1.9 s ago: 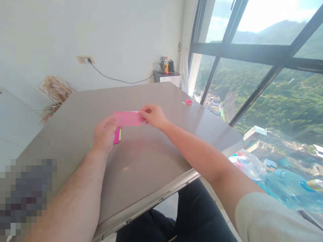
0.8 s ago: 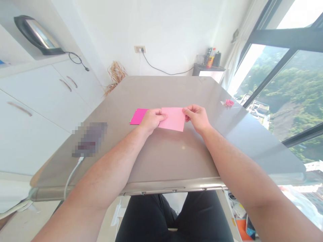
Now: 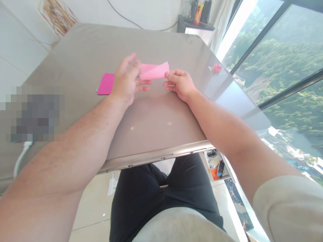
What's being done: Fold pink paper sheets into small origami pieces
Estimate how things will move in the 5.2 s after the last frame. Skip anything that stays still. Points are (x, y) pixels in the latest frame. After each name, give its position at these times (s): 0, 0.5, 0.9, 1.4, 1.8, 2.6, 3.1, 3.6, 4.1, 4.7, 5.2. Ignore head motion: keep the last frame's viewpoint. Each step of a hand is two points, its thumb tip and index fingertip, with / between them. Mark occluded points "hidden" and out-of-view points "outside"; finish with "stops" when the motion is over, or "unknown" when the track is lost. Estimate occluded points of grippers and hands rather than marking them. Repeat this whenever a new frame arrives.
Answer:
light pink paper sheet: (153, 71) (156, 72) (153, 72) (151, 77) (149, 80) (148, 79) (148, 80) (149, 80) (153, 86) (156, 91) (156, 91)
left hand: (144, 65)/(143, 69) (151, 77)/(145, 81) (147, 81)/(144, 80) (144, 77)/(143, 78) (141, 77)/(133, 68) (140, 76)/(136, 71) (141, 76)/(136, 71) (141, 76)/(136, 71) (144, 78)/(141, 71) (149, 76)/(149, 72) (149, 75)/(148, 71)
right hand: (164, 71)/(168, 79) (165, 71)/(166, 77) (160, 70)/(164, 74) (157, 73)/(160, 78) (156, 80)/(161, 84) (155, 77)/(161, 85) (155, 77)/(160, 85) (155, 77)/(161, 85) (155, 77)/(156, 77) (150, 78)/(157, 85) (151, 77)/(157, 84)

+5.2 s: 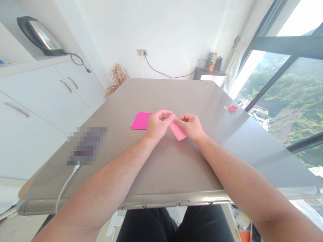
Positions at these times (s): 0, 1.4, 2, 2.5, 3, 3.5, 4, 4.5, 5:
light pink paper sheet: (177, 130) (178, 129) (179, 125) (180, 123) (182, 122) (183, 120) (174, 118) (174, 124) (173, 124)
left hand: (173, 118)/(173, 115) (173, 116)/(173, 120) (179, 119)/(176, 124) (180, 123)/(177, 127) (178, 125)/(175, 129) (177, 127)/(173, 133) (171, 118)/(170, 120) (171, 120)/(172, 124) (168, 120)/(168, 122)
right hand: (174, 120)/(179, 124) (179, 116)/(181, 120) (182, 114)/(185, 119) (184, 112)/(188, 117) (187, 111)/(190, 115) (190, 109)/(192, 114) (182, 113)/(184, 115) (177, 122)/(177, 125) (178, 119)/(179, 117)

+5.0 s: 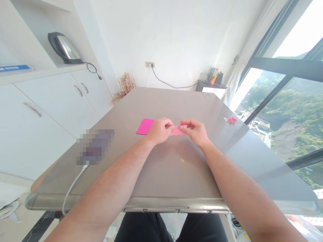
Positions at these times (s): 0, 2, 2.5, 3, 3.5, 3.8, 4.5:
light pink paper sheet: (177, 131) (177, 143) stops
left hand: (172, 127)/(172, 129) (172, 140)/(180, 141) unknown
right hand: (182, 126)/(182, 125) (185, 141)/(181, 142) (185, 141)/(181, 142) (185, 140)/(182, 142) (183, 142)/(182, 141) stops

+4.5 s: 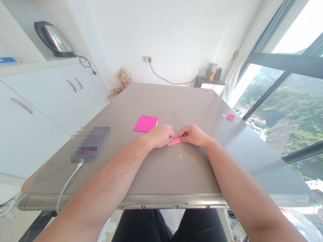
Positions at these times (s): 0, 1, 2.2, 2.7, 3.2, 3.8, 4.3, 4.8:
light pink paper sheet: (175, 141) (176, 140) (179, 139) (177, 135) (178, 133) (179, 134) (178, 133) (174, 132)
left hand: (172, 137)/(178, 141) (172, 140)/(180, 143) (174, 142)/(177, 144) (176, 135)/(182, 136) (173, 134)/(180, 133) (175, 133)/(179, 133) (172, 133)/(178, 130) (168, 130)/(174, 128)
right hand: (181, 139)/(180, 139) (185, 137)/(182, 137) (184, 137)/(186, 136) (183, 131)/(179, 133) (190, 129)/(183, 127) (185, 130)/(178, 131) (184, 130)/(177, 130) (179, 129)/(172, 129)

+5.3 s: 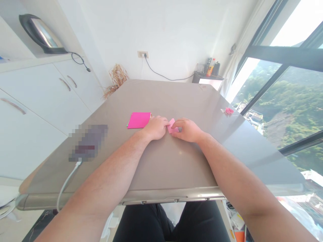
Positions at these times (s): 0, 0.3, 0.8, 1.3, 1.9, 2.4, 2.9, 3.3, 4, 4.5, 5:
left hand: (164, 125)/(171, 127) (169, 128)/(169, 131) (171, 130)/(173, 132) (171, 134)/(177, 134) (170, 134)/(181, 133) (170, 135)/(180, 135) (169, 135)/(180, 134) (169, 135)/(180, 134) (172, 135)/(181, 131) stops
right hand: (174, 132)/(172, 131) (173, 130)/(172, 134) (181, 131)/(176, 132) (182, 129)/(179, 132) (182, 125)/(181, 128) (180, 126)/(179, 127) stops

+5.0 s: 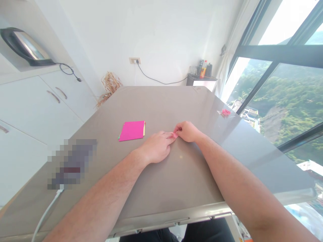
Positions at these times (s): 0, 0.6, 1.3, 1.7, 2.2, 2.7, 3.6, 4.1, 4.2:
light pink paper sheet: (174, 136) (173, 135) (175, 135) (175, 136) (175, 137) (170, 143) (169, 133) stops
left hand: (168, 145)/(179, 140) (167, 145)/(177, 142) (168, 145)/(178, 142) (167, 145)/(176, 141) (165, 144)/(178, 144) (168, 141)/(167, 136) (166, 134)/(164, 132) (167, 133)/(166, 131) (167, 134)/(167, 132)
right hand: (178, 134)/(175, 135) (178, 134)/(177, 132) (182, 131)/(183, 131) (176, 137)/(181, 134) (172, 141)/(178, 135) (169, 143)/(174, 139) (175, 134)/(171, 130) (174, 133)/(170, 131) (174, 133)/(170, 132)

